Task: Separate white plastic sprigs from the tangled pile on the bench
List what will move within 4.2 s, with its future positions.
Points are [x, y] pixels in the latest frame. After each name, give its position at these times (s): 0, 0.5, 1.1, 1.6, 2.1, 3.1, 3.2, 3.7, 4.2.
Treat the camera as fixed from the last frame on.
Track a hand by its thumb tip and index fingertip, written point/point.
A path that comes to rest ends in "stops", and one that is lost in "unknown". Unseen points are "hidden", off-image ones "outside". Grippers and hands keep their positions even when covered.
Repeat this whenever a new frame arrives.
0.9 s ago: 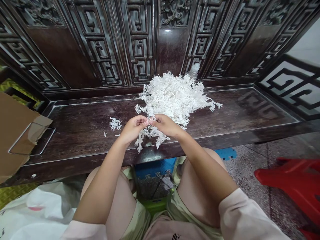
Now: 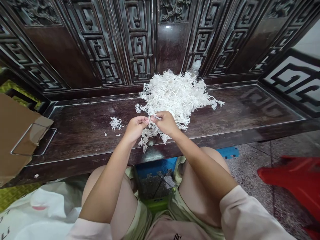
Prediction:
white plastic branched sprig: [152, 132] [162, 126] [150, 135] [150, 135] [149, 134] [151, 126] stops
left hand: [151, 120]/[150, 121] [133, 117]/[132, 117] [147, 120]/[146, 123] [152, 125]/[149, 128] [152, 124]/[150, 128] [140, 121]/[143, 121] [142, 119]/[144, 122] [151, 123]/[151, 125] [153, 123]/[151, 124]
right hand: [152, 117]/[152, 122] [168, 108]/[168, 112] [150, 122]/[152, 126] [150, 121]/[151, 125] [150, 121]/[153, 123] [154, 115]/[155, 118] [155, 114]/[155, 116] [156, 114]/[156, 116] [151, 122]/[151, 117]

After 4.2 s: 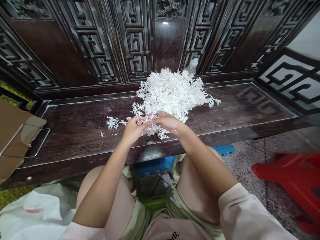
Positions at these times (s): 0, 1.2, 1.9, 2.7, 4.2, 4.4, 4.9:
white plastic branched sprig: [147, 125] [149, 126] [150, 128] [146, 133] [142, 133] stops
left hand: [150, 122]/[149, 123] [145, 117]/[143, 120] [147, 120]/[146, 120] [145, 119]/[143, 122] [145, 118]/[147, 120] [148, 122]/[146, 122] [148, 119]/[141, 124]
right hand: [148, 121]/[148, 116] [149, 118]/[147, 112] [149, 118]/[149, 120] [145, 121]/[145, 123] [147, 122]/[148, 123] stops

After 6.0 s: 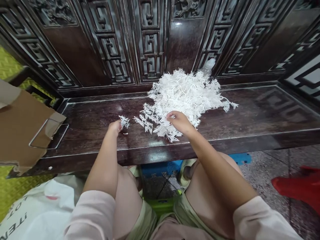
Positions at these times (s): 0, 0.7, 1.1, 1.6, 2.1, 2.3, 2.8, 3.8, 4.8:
white plastic branched sprig: [158, 124] [161, 129] [161, 128] [163, 130] [162, 129] [162, 131] [161, 128] [159, 130] [160, 130]
left hand: [121, 116]/[123, 121] [157, 121]/[156, 123] [163, 125]/[159, 121] [161, 123]/[160, 121] [160, 122]/[160, 122] [160, 122]/[159, 121] [159, 118]/[159, 117] unknown
right hand: [168, 118]/[167, 118] [164, 120]/[163, 121] [163, 119]/[163, 118] [159, 120]/[161, 122] [160, 120]/[163, 123] [159, 121]/[165, 127] [158, 117]/[164, 122] [158, 119]/[160, 124] [159, 119]/[160, 125]

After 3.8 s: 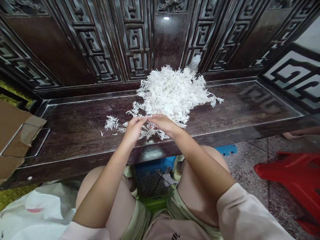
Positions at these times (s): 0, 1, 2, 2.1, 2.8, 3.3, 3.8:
white plastic branched sprig: [146, 129] [148, 129] [148, 130] [148, 130] [148, 136] [148, 126] [149, 126]
right hand: [145, 117]/[148, 122] [146, 118]/[148, 123] [145, 120]/[146, 125] [145, 120]/[147, 125] [150, 122]/[155, 123] [155, 111]/[156, 114] [149, 114]/[148, 111]

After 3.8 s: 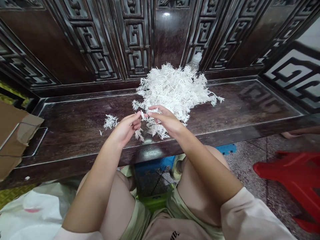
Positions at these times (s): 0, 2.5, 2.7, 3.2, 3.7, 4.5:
left hand: [140, 111]/[146, 116] [102, 125]/[101, 126] [101, 120]/[103, 122] [114, 110]/[118, 110] [150, 121]/[148, 117] [147, 122]/[147, 117]
right hand: [150, 113]/[149, 110] [157, 108]/[155, 110] [158, 108]/[156, 110] [155, 111]/[151, 113] [152, 114]/[148, 112] [151, 120]/[148, 117]

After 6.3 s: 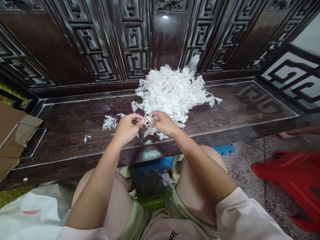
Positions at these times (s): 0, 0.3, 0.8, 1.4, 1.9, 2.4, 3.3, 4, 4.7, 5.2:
white plastic branched sprig: [149, 125] [160, 118] [142, 124] [144, 122] [144, 121] [152, 121] [143, 121] [146, 122] [147, 124] [144, 125]
left hand: [146, 122]/[146, 121] [121, 114]/[121, 112] [140, 118]/[143, 122] [147, 122]/[147, 120] [144, 121]/[143, 123] [121, 112]/[119, 118] [106, 112]/[109, 112] [145, 120]/[144, 120] [149, 120]/[147, 120] [142, 115]/[140, 116]
right hand: [149, 118]/[148, 121] [168, 108]/[165, 107] [145, 121]/[145, 124] [147, 119]/[146, 124] [147, 119]/[144, 121] [158, 110]/[156, 112] [153, 115]/[149, 119] [149, 115]/[153, 111] [146, 115]/[146, 116] [149, 117]/[148, 116]

